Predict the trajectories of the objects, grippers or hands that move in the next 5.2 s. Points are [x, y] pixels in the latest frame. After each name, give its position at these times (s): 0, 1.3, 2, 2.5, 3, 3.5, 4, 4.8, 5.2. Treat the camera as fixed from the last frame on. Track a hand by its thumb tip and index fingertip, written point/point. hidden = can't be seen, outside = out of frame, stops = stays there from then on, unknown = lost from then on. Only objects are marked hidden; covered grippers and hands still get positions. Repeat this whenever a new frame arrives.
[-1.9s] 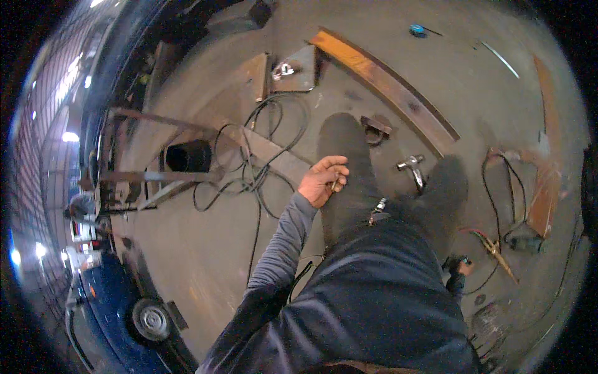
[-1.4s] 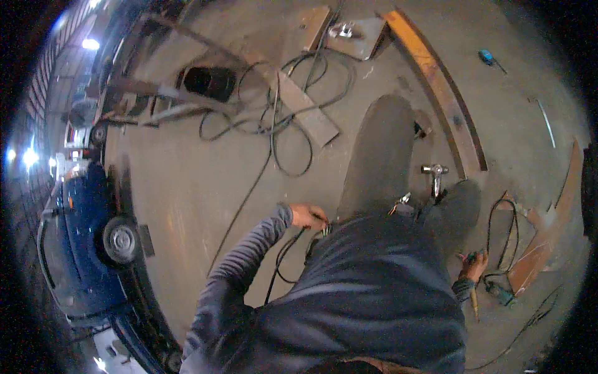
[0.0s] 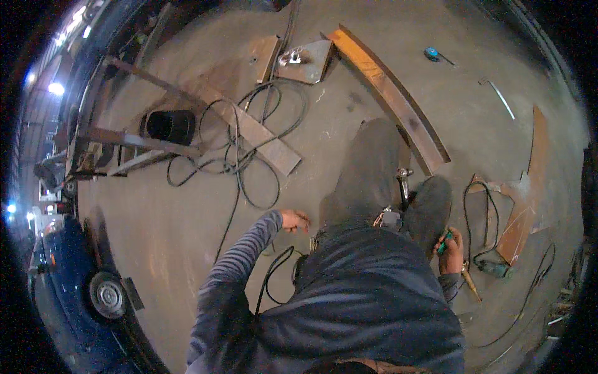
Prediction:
rusty steel bracket plate with flange: [306, 62] [305, 54] [306, 55] [318, 72] [332, 39] [378, 56] [383, 66] [377, 70] [388, 57]
green lighter: [446, 242] [469, 271] [462, 272] [465, 261] [461, 242] stops
left hand: [308, 226]/[310, 226] [321, 84]/[315, 80] [329, 86]/[319, 83] [330, 100]/[329, 100] [326, 48]/[325, 49] [373, 74]/[372, 73] [378, 63]/[374, 64] [362, 53]/[361, 53] [378, 69]/[381, 71]
right hand: [449, 238]/[450, 228] [470, 267]/[476, 260] [466, 268]/[470, 262] [467, 257]/[472, 251] [464, 238]/[468, 230] [463, 234]/[468, 226] [463, 233]/[468, 225] [463, 234]/[468, 227] [465, 233]/[471, 223]

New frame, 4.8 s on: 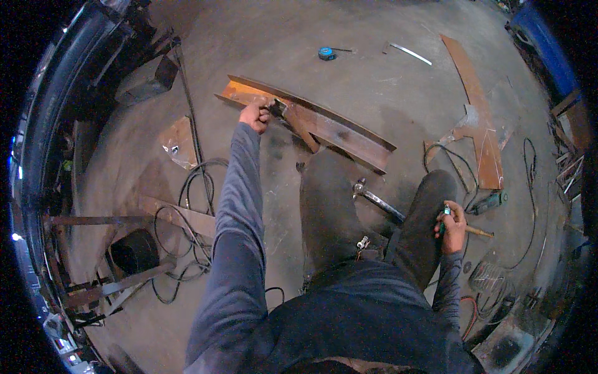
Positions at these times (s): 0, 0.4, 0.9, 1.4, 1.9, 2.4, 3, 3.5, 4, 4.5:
rusty steel bracket plate with flange: [285, 117] [286, 112] [310, 127] [304, 129] [312, 127] [309, 122] [313, 122] stops
metal ring clamp piece: [300, 166] [300, 166] [300, 166] [300, 166] [300, 166] [300, 166] [316, 172] [314, 170] [306, 158] [312, 156]
green lighter: [445, 220] [445, 219] [394, 149] hidden hidden hidden [348, 116] [344, 115] [347, 114] [356, 116]
left hand: [263, 97]/[263, 98] [285, 112]/[289, 110] [285, 118]/[298, 114] [283, 118]/[288, 111] [286, 107]/[296, 96] [303, 190]/[292, 185] [324, 188]/[314, 180] [322, 182]/[320, 180] [298, 156]/[303, 162] [309, 157]/[312, 161]
right hand: [446, 213]/[446, 202] [447, 212]/[448, 198] [386, 152]/[389, 134] [340, 125]/[337, 107] [338, 128]/[344, 116] [338, 124]/[345, 113] [343, 125]/[351, 114] [340, 123]/[349, 114] [341, 126]/[350, 115] [349, 125]/[355, 114]

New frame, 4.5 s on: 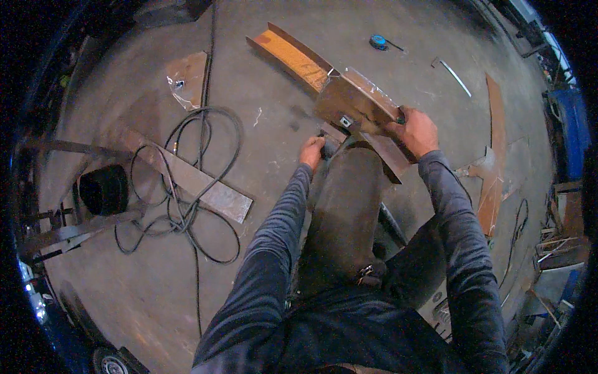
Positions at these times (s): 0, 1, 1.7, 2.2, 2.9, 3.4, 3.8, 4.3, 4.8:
metal ring clamp piece: [331, 139] [333, 135] [323, 143] [319, 137] [332, 130] [321, 129] [320, 131] [334, 132] [334, 132]
green lighter: [401, 118] [402, 120] [391, 115] [393, 114] [403, 117] [391, 110] [426, 134] [425, 242] [424, 234]
left hand: [324, 139]/[325, 144] [333, 134]/[331, 142] [320, 140]/[317, 145] [322, 148]/[316, 143] [333, 136]/[322, 140] [323, 136]/[312, 140] [318, 135]/[311, 140] [324, 145]/[314, 147] [292, 167]/[298, 171]
right hand: [391, 124]/[400, 115] [390, 128]/[400, 117] [382, 123]/[391, 113] [383, 120]/[391, 110] [391, 123]/[399, 111] [384, 120]/[391, 98] [413, 134]/[421, 119] [425, 242]/[426, 226] [427, 226]/[422, 214]

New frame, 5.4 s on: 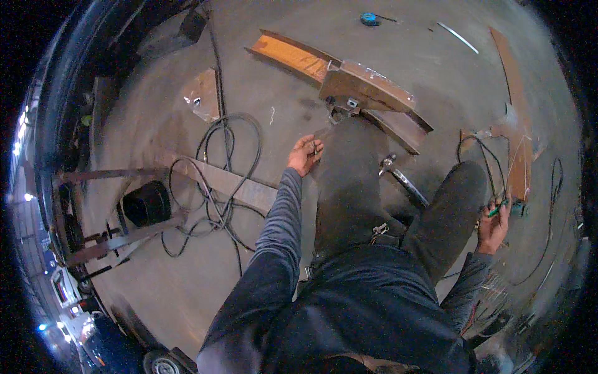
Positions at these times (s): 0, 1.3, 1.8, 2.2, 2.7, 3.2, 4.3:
green lighter: [496, 209] hidden hidden [456, 205] [361, 232] [400, 219] [297, 209]
cigarette: [315, 148] [316, 158] [325, 161] [293, 180] [345, 203] [335, 199] [314, 192]
left hand: [312, 144]/[313, 137] [319, 158]/[313, 148] [328, 159]/[325, 153] [290, 168]/[289, 162] [336, 183]/[335, 179] [401, 202]/[398, 202] [291, 193]/[297, 184]
right hand: [503, 208]/[505, 192] [422, 309]/[424, 307] [448, 272]/[452, 269] [462, 199]/[463, 189] [371, 223]/[365, 212] [414, 226]/[416, 215] [468, 208]/[462, 211]

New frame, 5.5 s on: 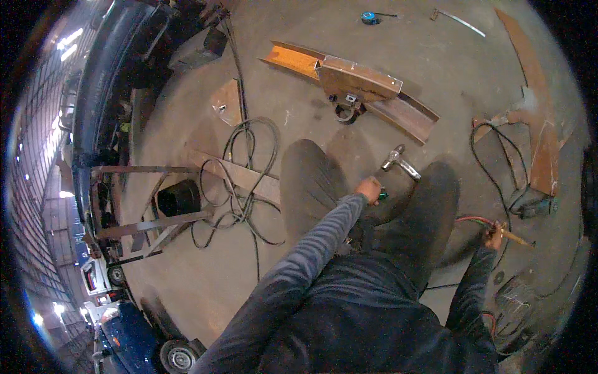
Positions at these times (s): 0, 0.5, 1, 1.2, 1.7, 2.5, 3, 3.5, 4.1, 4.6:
brass gas torch: [514, 237] [542, 274] [535, 129] [416, 105] [365, 94] [413, 87] [395, 98] [370, 118] [371, 124] [374, 124]
green lighter: [382, 195] [385, 185] [388, 172] [373, 156] [358, 208] [344, 184] [336, 170] [269, 123] [250, 100] [248, 66]
left hand: [378, 187]/[377, 188] [381, 187]/[378, 186] [388, 164]/[389, 170] [369, 146]/[378, 147] [372, 223]/[381, 193] [405, 243]/[419, 218] [346, 181]/[352, 159] [269, 118]/[259, 103] [243, 90]/[236, 84] [252, 55]/[249, 50]
right hand: [500, 220]/[494, 222] [522, 276]/[522, 274] [501, 232]/[522, 196] [445, 219]/[462, 174] [400, 224]/[418, 184] [431, 229]/[445, 187] [404, 241]/[429, 203] [398, 252]/[419, 213] [401, 258]/[420, 220] [403, 259]/[423, 220]

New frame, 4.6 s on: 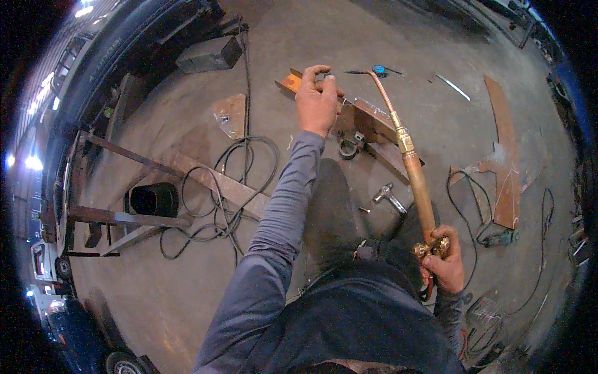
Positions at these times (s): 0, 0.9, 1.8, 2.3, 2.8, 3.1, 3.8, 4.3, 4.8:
brass gas torch: [412, 164] [425, 158] [490, 178] [491, 190] [496, 171] [498, 161] [485, 171] stops
green lighter: [322, 86] [397, 228] [452, 250] hidden hidden hidden hidden hidden hidden
left hand: [332, 79]/[328, 73] [407, 238]/[416, 222] [460, 261]/[467, 247] [460, 267]/[470, 255] [474, 246]/[481, 233] [484, 241]/[489, 225] [468, 253]/[475, 240] stops
right hand: [423, 260]/[436, 233] [442, 244]/[441, 229] [485, 259]/[474, 249] [486, 263]/[477, 257] [493, 248]/[484, 236] [503, 235]/[494, 227] [487, 244]/[482, 237] [485, 245]/[482, 238] [479, 249]/[483, 240]

